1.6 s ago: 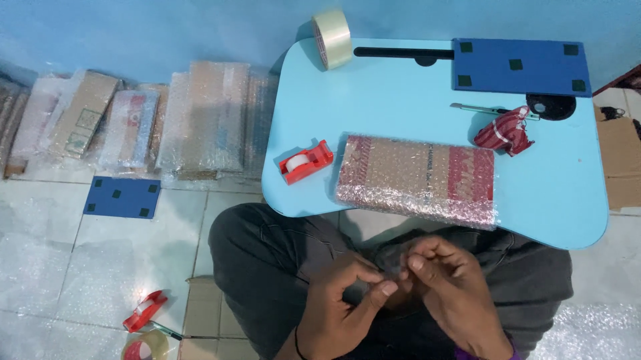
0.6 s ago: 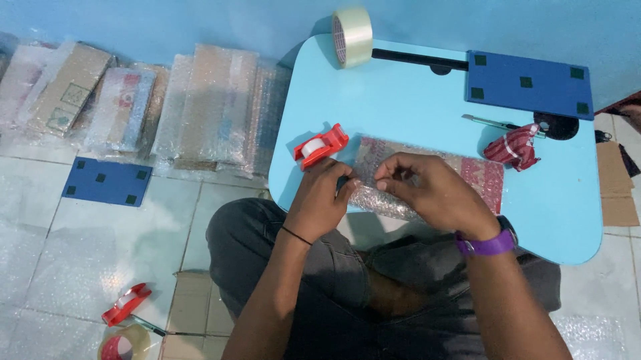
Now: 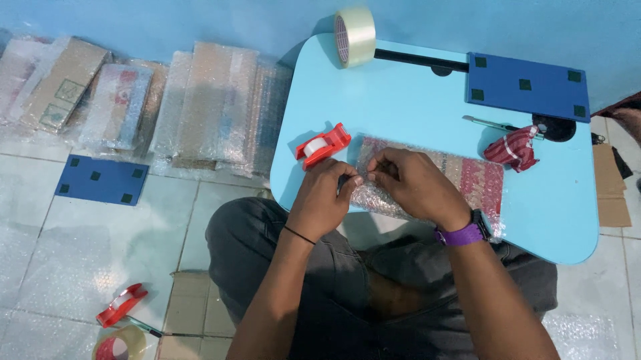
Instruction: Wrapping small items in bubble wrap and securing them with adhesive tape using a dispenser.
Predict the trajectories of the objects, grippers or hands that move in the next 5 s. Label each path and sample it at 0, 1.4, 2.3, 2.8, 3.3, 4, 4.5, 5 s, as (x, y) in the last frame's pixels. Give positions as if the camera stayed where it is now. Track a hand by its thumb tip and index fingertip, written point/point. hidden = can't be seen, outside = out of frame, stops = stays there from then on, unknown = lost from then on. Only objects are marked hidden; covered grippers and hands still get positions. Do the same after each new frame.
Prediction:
bubble-wrapped cardboard package: (431, 184) (431, 184) (431, 184) (409, 167) (471, 239) (439, 209) (419, 199) (410, 199)
left hand: (355, 177)/(357, 179) (378, 233)/(381, 181) (400, 205)/(420, 180) (368, 198)/(387, 172) (358, 214)/(371, 186) (322, 149)/(332, 155) (412, 206)/(403, 162) (393, 201)/(383, 163)
right hand: (376, 176)/(372, 177) (400, 226)/(416, 190) (429, 197)/(429, 189) (445, 156)/(437, 151) unknown

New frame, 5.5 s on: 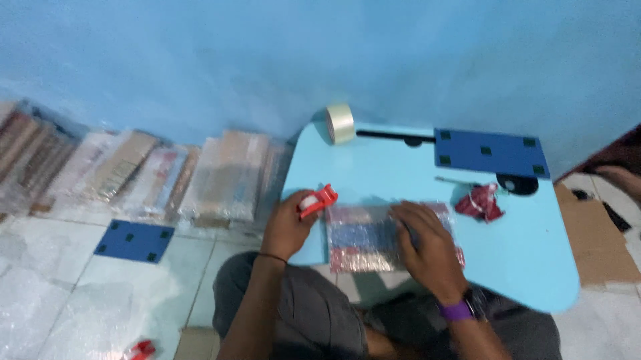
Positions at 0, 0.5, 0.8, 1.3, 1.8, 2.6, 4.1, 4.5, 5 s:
bubble-wrapped cardboard package: (389, 238) (389, 238) (389, 238) (389, 238) (389, 238) (389, 238) (389, 238) (416, 223) (371, 231)
red tape dispenser: (316, 202) (331, 263) (338, 284) (348, 297) (321, 283) (297, 216) stops
left hand: (319, 216)/(312, 193) (322, 281)/(331, 249) (329, 299)/(342, 269) (337, 319)/(343, 280) (319, 298)/(320, 264) (387, 337)/(385, 313) (406, 332)/(392, 284) (381, 244)/(384, 220) (360, 261)/(351, 220)
right hand: (400, 229)/(390, 213) (337, 281)/(334, 253) (350, 287)/(357, 294) (385, 298)/(403, 311) (388, 310)/(397, 315) (401, 336)/(385, 347) (436, 343)/(433, 339) (487, 348)/(486, 342) (481, 345)/(478, 341)

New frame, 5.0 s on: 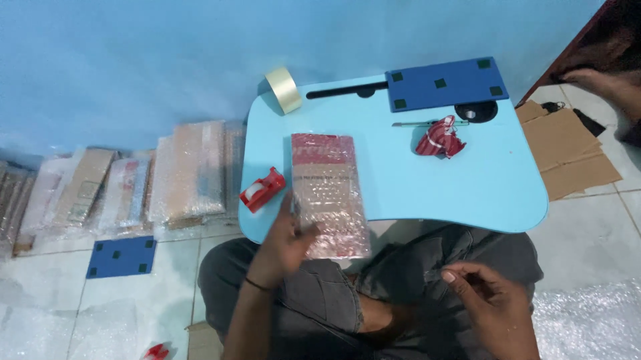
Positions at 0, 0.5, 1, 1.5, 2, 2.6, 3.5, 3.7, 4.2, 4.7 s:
bubble-wrapped cardboard package: (329, 195) (330, 210) (329, 210) (328, 210) (331, 220) (363, 277) (400, 269) (412, 270) (399, 257) (373, 246)
left hand: (318, 227)/(305, 188) (332, 257)/(315, 216) (332, 258)/(321, 223) (333, 254)/(322, 221) (306, 244)/(276, 209) (338, 302)/(326, 265) (426, 339)/(432, 309) (344, 282)/(324, 242) (317, 263)/(327, 259) (291, 236)/(302, 242)
right hand: (450, 280)/(448, 277) (416, 261)/(414, 260) (335, 155)/(343, 159) (326, 158)/(347, 126) (356, 186)/(356, 168) (386, 275)/(378, 248) unknown

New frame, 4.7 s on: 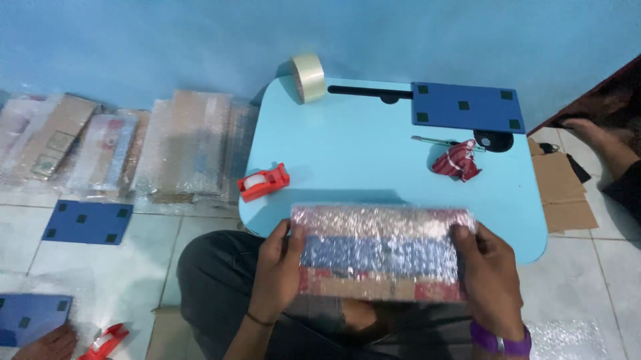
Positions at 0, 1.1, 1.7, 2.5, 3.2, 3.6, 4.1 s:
bubble-wrapped cardboard package: (381, 253) (362, 225) (374, 239) (369, 212) (399, 233) (362, 211) (360, 210)
left hand: (299, 231)/(308, 239) (298, 245)/(287, 232) (323, 319)/(325, 306) (330, 188)/(337, 171) (345, 227)/(349, 210) (338, 143)/(330, 134) (316, 95)/(298, 85)
right hand: (459, 230)/(449, 230) (442, 198)/(449, 183) (408, 212)/(424, 197) (399, 196)/(393, 179) (431, 229)/(418, 217) (388, 151)/(389, 140) (369, 142)/(383, 133)

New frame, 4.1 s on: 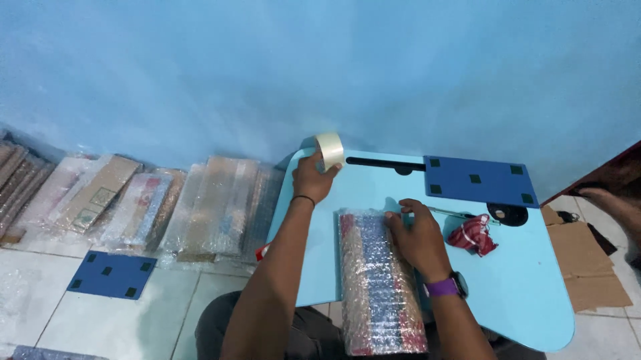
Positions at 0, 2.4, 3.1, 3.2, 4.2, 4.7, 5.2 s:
roll of clear packing tape: (329, 152) hidden outside outside (467, 230) stops
left hand: (338, 167)/(322, 156) outside outside (330, 313)/(339, 315) (330, 223)/(335, 227) (327, 219)/(337, 230) (330, 217)/(338, 229)
right hand: (389, 216)/(402, 206) outside outside/(407, 347) outside/(423, 347) (430, 212)/(454, 225) (429, 212)/(445, 221) (430, 213)/(443, 223)

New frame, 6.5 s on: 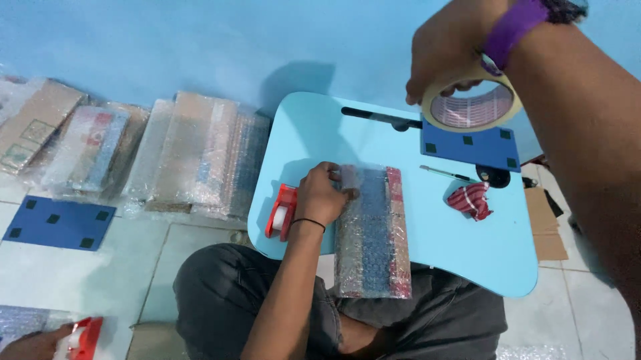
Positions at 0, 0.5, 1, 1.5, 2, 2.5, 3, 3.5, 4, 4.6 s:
roll of clear packing tape: (472, 102) (500, 116) (536, 113) (475, 189) (466, 191) (460, 191) (457, 192) (464, 194) (465, 196) (482, 202)
left hand: (353, 199)/(338, 174) (333, 157)/(334, 159) (361, 152)/(368, 155) (341, 167)/(334, 154) (342, 168)/(331, 152) (340, 167)/(310, 144) (338, 165)/(307, 148) (351, 169)/(327, 163) (369, 185)/(342, 173) (374, 186)/(361, 171)
right hand: (416, 97)/(447, 102) (438, 105)/(449, 97) (454, 110)/(470, 106) (434, 169)/(452, 177) (432, 174)/(452, 184) (426, 175)/(447, 185) (424, 174)/(445, 183) (430, 175)/(448, 186) (432, 177)/(447, 186) (460, 179)/(454, 186)

